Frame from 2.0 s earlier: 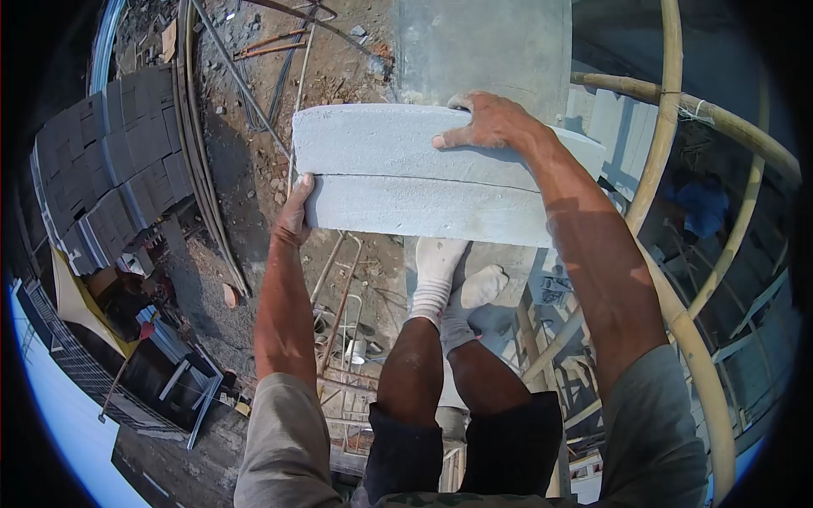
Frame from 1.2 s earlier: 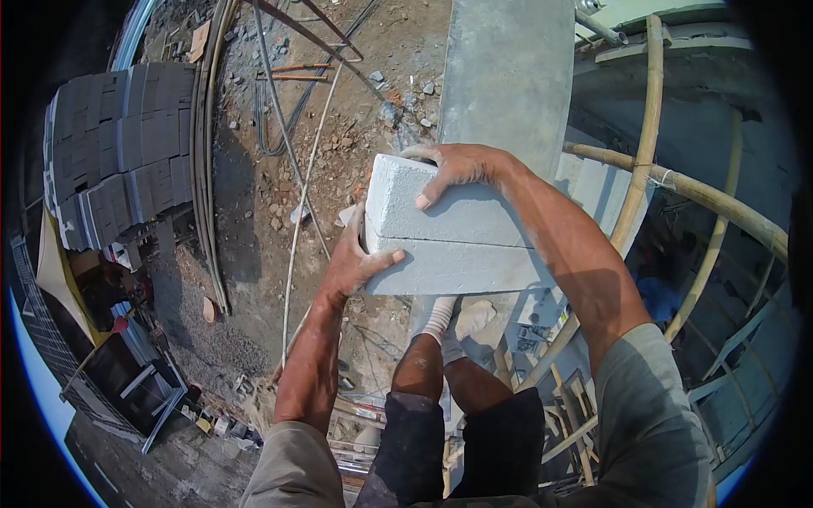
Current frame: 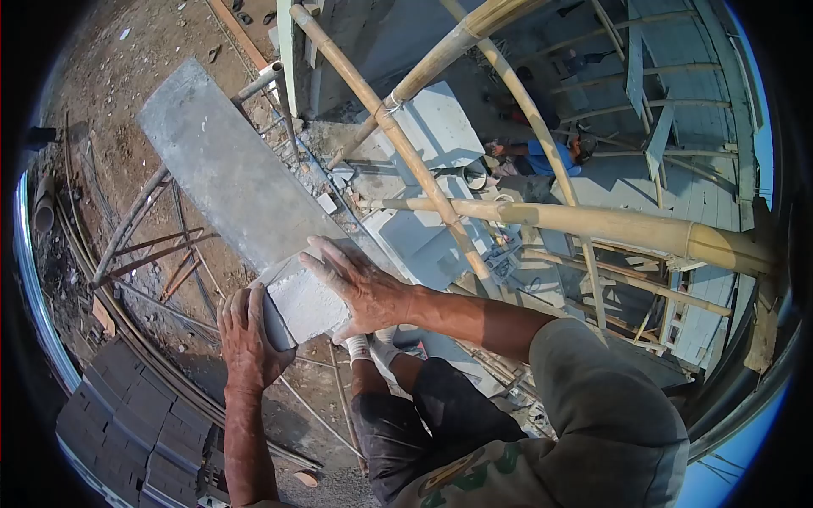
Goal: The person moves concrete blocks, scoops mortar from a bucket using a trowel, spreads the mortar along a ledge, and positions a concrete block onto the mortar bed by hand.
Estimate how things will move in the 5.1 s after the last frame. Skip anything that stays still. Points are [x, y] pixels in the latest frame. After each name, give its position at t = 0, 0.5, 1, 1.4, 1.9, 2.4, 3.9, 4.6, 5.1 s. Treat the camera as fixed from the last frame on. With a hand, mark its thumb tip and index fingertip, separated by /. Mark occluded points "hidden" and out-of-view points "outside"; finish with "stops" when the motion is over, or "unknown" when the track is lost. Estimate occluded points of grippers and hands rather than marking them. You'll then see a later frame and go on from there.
long light-grey concrete block: [282, 311] [265, 306] [262, 311] [261, 308] [253, 316] [260, 296] [307, 230] [285, 242] [240, 216]
long light-grey concrete block: [315, 290] [302, 293] [285, 291] [278, 287] [295, 286] [324, 281] [470, 272] [357, 116] [189, 70]
left hand: [284, 348]/[257, 285] [309, 358]/[272, 304] [307, 358]/[285, 314] [316, 365]/[285, 318] [295, 371]/[260, 328] [294, 345]/[252, 286] [334, 247]/[286, 188] [351, 238]/[309, 175] [285, 201]/[240, 158]
right hand: [341, 337]/[304, 255] [325, 340]/[283, 293] [339, 353]/[297, 307] [342, 356]/[302, 310] [373, 343]/[340, 293] [396, 332]/[369, 279] [478, 323]/[520, 274] [394, 159]/[439, 114] [221, 52]/[254, 45]

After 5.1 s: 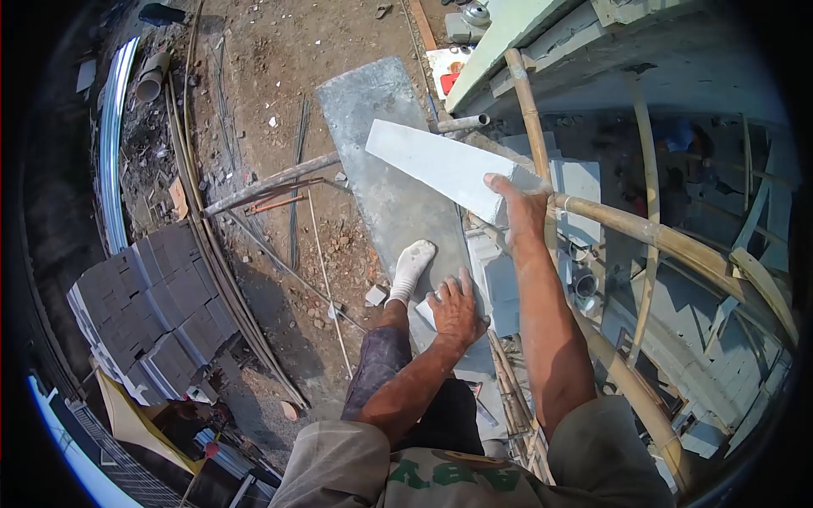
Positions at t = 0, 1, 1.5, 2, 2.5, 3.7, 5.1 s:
long light-grey concrete block: [447, 317] [437, 285] [422, 292] [449, 308] [534, 346] [584, 465] outside
long light-grey concrete block: [451, 169] [446, 163] [427, 187] stops
left hand: [484, 322]/[462, 269] [437, 294]/[417, 246] [441, 268]/[408, 238] [474, 293]/[442, 251] unknown
right hand: [493, 179]/[516, 175] [434, 241]/[438, 231] [415, 312]/[442, 282] [447, 329]/[477, 296] [551, 432]/[592, 365] outside outside

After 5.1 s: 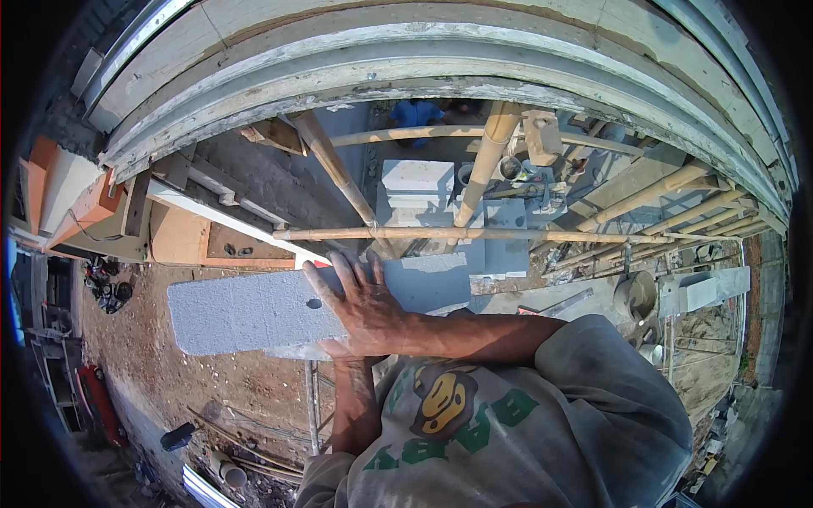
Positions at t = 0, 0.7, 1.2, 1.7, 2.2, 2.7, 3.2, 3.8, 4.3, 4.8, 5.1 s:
long light-grey concrete block: [324, 305] [302, 253] [355, 218] [372, 190] outside [363, 6] [392, 7] stops
right hand: [327, 343]/[313, 266] [308, 295]/[285, 218] [356, 283]/[361, 193] [375, 283]/[393, 150] [376, 0]/outside [367, 3]/outside outside outside outside outside outside

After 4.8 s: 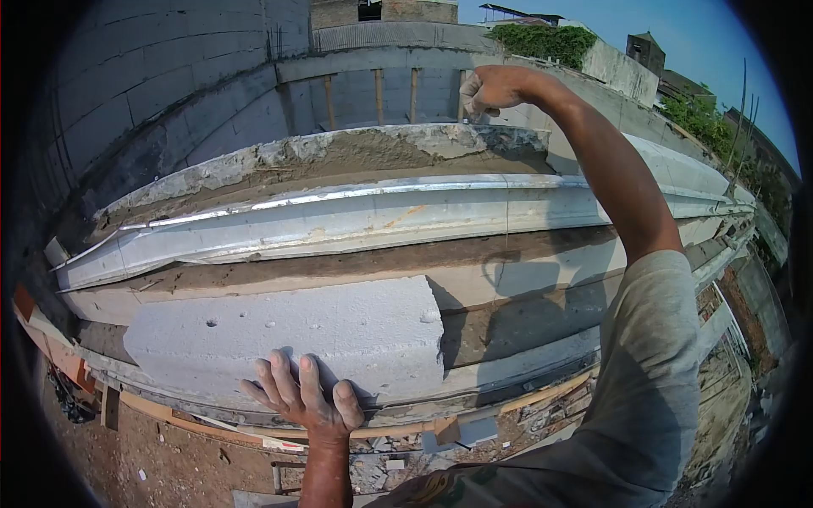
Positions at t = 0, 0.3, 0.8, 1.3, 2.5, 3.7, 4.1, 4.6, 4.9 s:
long light-grey concrete block: [290, 343] [290, 343] [290, 343] [290, 343] [290, 343] [269, 341] [265, 344] [268, 332] [271, 324]
right hand: [482, 117]/[480, 118] [488, 110]/[491, 105] [507, 110]/[506, 111] [425, 67]/[432, 64] [482, 365]/[481, 307] [398, 340]/[425, 307] [383, 376]/[425, 322] [256, 413]/[250, 307] [246, 409]/[231, 307]

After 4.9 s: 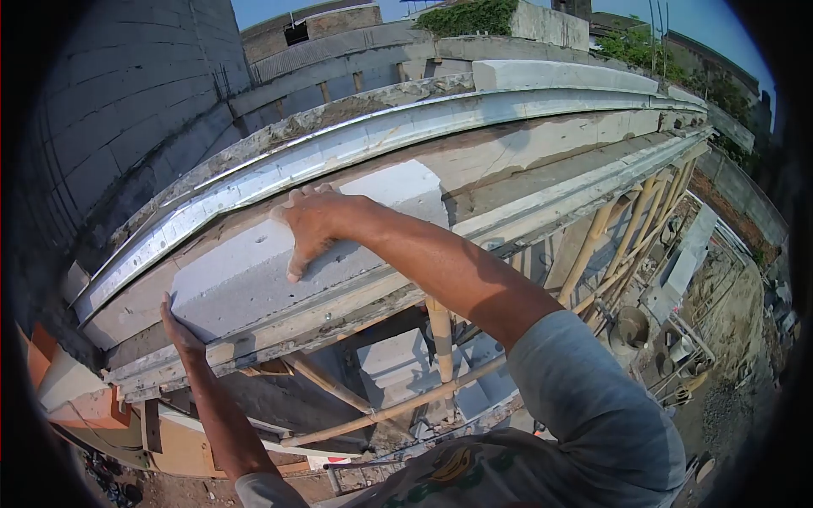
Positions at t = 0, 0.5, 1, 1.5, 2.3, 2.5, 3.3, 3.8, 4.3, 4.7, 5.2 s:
long light-grey concrete block: [305, 248] [305, 252] [284, 273] [244, 359] [331, 272] [387, 235] [344, 71] [354, 91] [365, 106] [377, 107] [363, 113]
left hand: [162, 300]/[176, 286] [250, 383]/[250, 371] [271, 361]/[291, 317] [240, 432]/[227, 372] [281, 372]/[320, 318] [307, 294]/[359, 271] [338, 253]/[326, 239] [340, 255]/[334, 249] [341, 254]/[334, 255] [341, 252]/[334, 253] [336, 256]/[328, 250]
right hand: [303, 282]/[280, 212] [304, 287]/[273, 211] [304, 318]/[263, 238] [307, 425]/[250, 332] [374, 373]/[353, 429] [403, 341]/[354, 398] [375, 73]/[320, 25] [365, 80]/[335, 56] [383, 90]/[353, 72] [399, 93]/[365, 78] [394, 97]/[364, 78]

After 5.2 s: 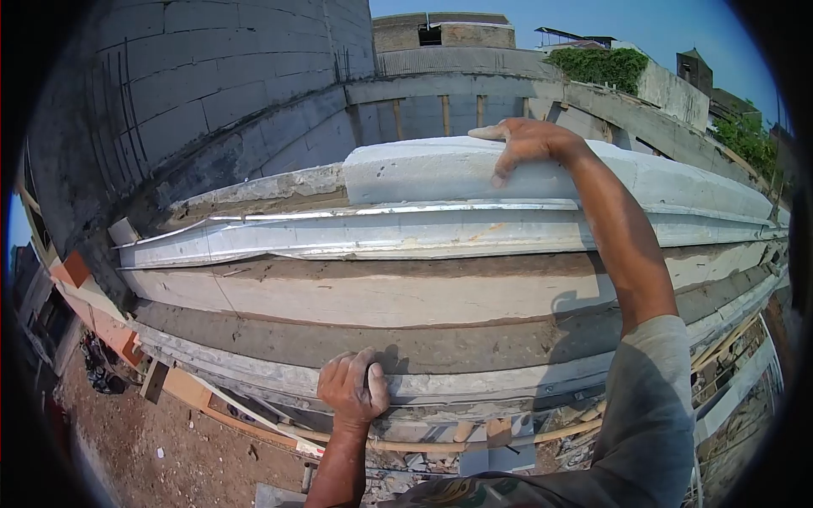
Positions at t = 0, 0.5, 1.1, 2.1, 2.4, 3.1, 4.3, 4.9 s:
long light-grey concrete block: [470, 171] [491, 174] [491, 174] [491, 174] [469, 179] [478, 133] [338, 333] [373, 335]
left hand: [374, 365]/[370, 351] [375, 364]/[372, 353] [375, 365]/[369, 348] [374, 364]/[367, 350] [372, 362]/[364, 348] [371, 361]/[363, 345] [292, 461]/[274, 440] [449, 480]/[450, 471]
right hand: [508, 185]/[479, 138] [592, 107]/[608, 108] [575, 121]/[586, 138] [547, 122]/[545, 108] [509, 189]/[486, 136] [521, 144]/[470, 78] [313, 367]/[297, 296] [493, 490]/[507, 477]

